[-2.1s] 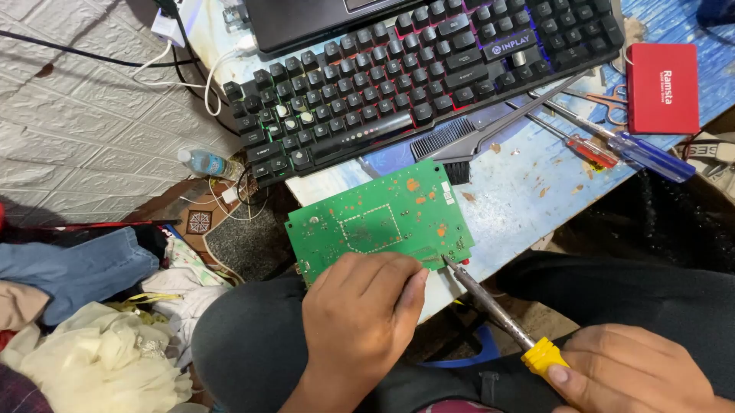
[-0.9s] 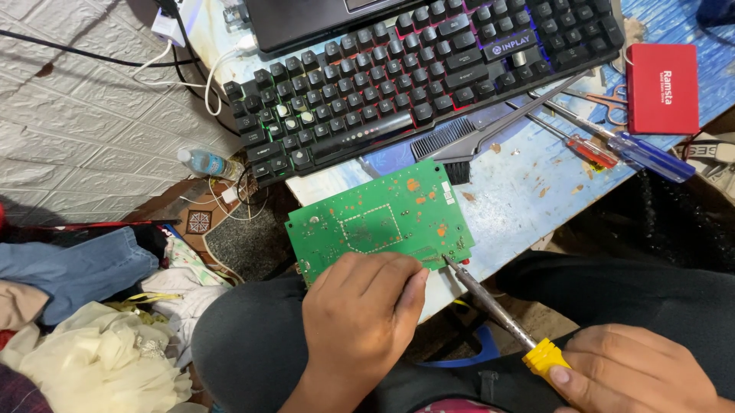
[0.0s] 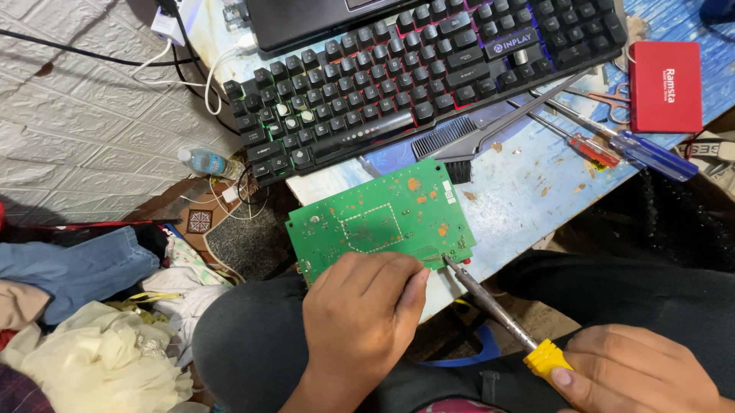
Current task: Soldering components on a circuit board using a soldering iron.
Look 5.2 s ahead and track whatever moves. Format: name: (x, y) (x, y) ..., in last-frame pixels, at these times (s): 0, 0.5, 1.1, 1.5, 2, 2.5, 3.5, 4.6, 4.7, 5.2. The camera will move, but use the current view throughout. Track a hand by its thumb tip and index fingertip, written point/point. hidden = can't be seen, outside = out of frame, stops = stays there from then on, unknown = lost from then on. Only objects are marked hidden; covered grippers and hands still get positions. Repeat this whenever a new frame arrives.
right hand: (555, 404)/(558, 374) (554, 407)/(553, 370) (560, 381)/(560, 368) (558, 379)/(561, 371) (557, 401)/(559, 373) (557, 406)/(555, 369) (560, 402)/(558, 370) (559, 402)/(558, 358) stops

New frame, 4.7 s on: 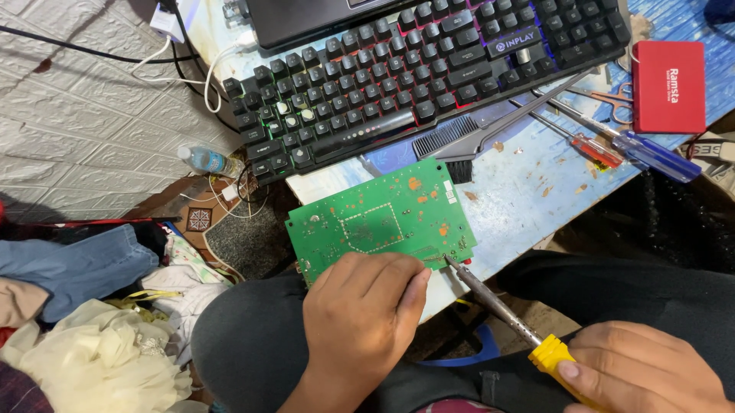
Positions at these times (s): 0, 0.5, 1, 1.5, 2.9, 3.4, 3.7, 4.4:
right hand: (558, 401)/(563, 360) (558, 401)/(562, 360) (559, 403)/(566, 360) (574, 409)/(573, 361) (558, 401)/(563, 361) (580, 394)/(574, 360) (575, 390)/(566, 363) (566, 383)/(566, 362)

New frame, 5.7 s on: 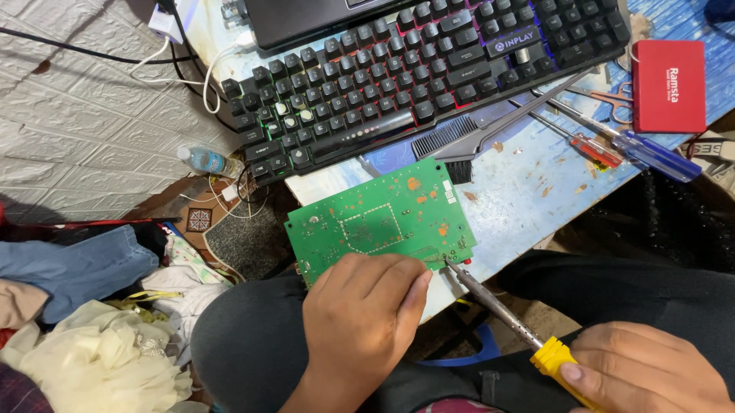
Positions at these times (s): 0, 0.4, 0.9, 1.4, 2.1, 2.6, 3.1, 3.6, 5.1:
yellow-handled soldering iron: (552, 357) (552, 356) (553, 357) (567, 374) (554, 358) (553, 358) (555, 359) (552, 360) (548, 358)
right hand: (562, 385)/(562, 361) (564, 379)/(562, 363) (568, 383)/(565, 363) (583, 386)/(585, 382) (568, 387)/(563, 360) (566, 386)/(568, 365) (575, 389)/(569, 365) (569, 388)/(563, 367) (566, 388)/(556, 363)

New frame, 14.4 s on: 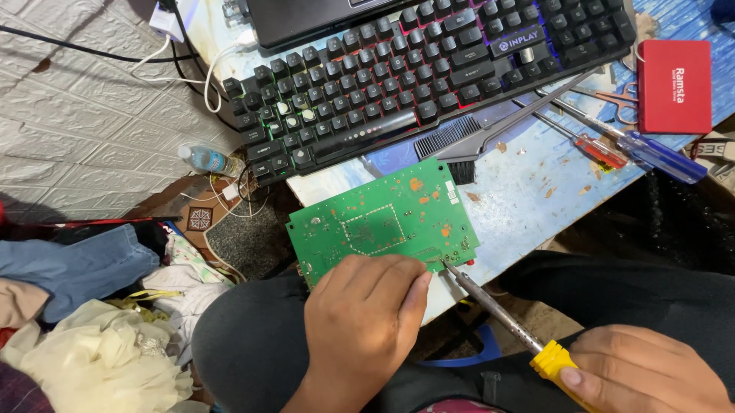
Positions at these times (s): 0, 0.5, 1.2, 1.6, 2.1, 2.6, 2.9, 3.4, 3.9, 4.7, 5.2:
yellow-handled soldering iron: (552, 360) (552, 360) (552, 360) (579, 358) (699, 366) (588, 328) (578, 334) (569, 330) (568, 329) (579, 305) (580, 301)
right hand: (568, 393)/(565, 368) (568, 391)/(565, 367) (572, 394)/(564, 366) (606, 400)/(598, 364) (648, 353)/(658, 350) (644, 365)/(606, 327) (635, 365)/(590, 324) (623, 361)/(583, 324) (621, 362)/(585, 325) (632, 321)/(603, 295) (633, 314)/(607, 290)

